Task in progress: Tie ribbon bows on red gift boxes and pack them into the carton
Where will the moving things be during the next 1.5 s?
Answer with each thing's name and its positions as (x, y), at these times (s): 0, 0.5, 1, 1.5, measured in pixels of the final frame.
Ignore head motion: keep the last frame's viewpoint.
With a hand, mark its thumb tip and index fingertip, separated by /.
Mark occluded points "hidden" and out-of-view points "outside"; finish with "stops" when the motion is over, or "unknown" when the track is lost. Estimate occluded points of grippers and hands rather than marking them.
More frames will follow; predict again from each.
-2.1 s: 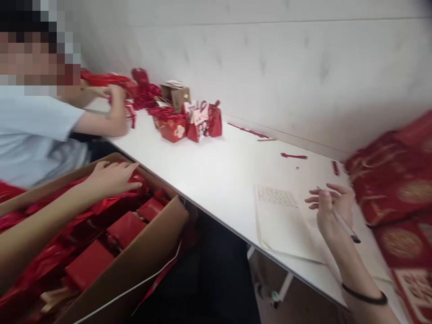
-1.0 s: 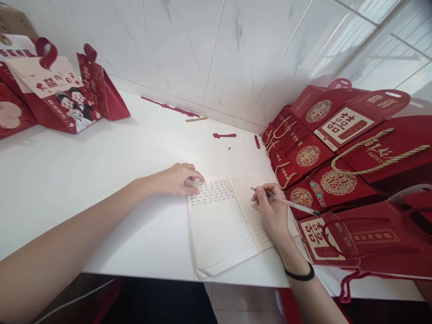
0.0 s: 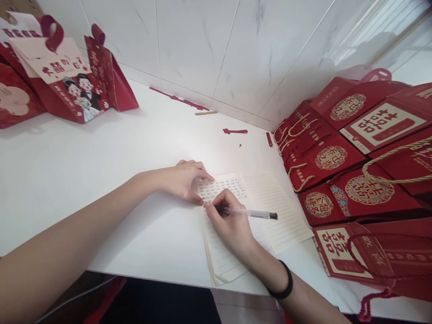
clear pen with black cap: (243, 212) (249, 205) stops
right hand: (207, 200)/(215, 208) (215, 195)/(227, 209) (214, 200)/(227, 212) (216, 199)/(230, 211)

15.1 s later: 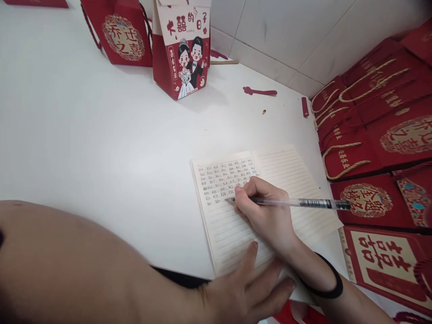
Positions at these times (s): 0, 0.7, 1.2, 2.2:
clear pen with black cap: (289, 202) (290, 201) (292, 202) (329, 166)
open lined notebook: (263, 207) (265, 206) (266, 206) (261, 186)
left hand: (269, 307)/(289, 289) (267, 303)/(288, 288) (265, 303)/(288, 289) (255, 199)/(280, 176)
right hand: (236, 188)/(249, 208) (238, 188)/(251, 208) (241, 189)/(252, 207) (297, 148)/(294, 164)

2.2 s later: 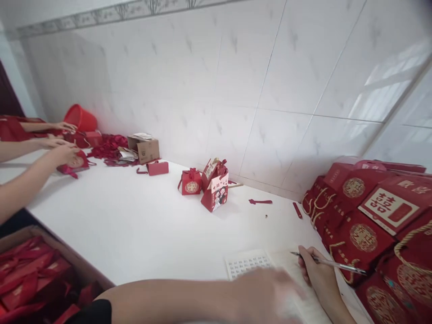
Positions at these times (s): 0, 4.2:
left hand: (276, 288)/(286, 266) (43, 233)/(32, 203)
right hand: (297, 245)/(305, 261) (299, 259)/(305, 268)

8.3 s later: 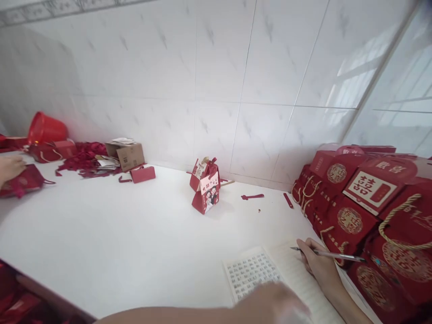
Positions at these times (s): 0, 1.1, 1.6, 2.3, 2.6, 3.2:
clear pen with black cap: (329, 254) (297, 240) (283, 263) (279, 273) (281, 273) (285, 274)
red gift box with cartoon wedding couple: (207, 193) (261, 237) (257, 250) (252, 272) stops
right hand: (295, 239)/(309, 256) (282, 215)/(282, 207) (268, 234)/(274, 234) (264, 242)/(271, 250) (269, 242)/(274, 250) (270, 239)/(277, 247)

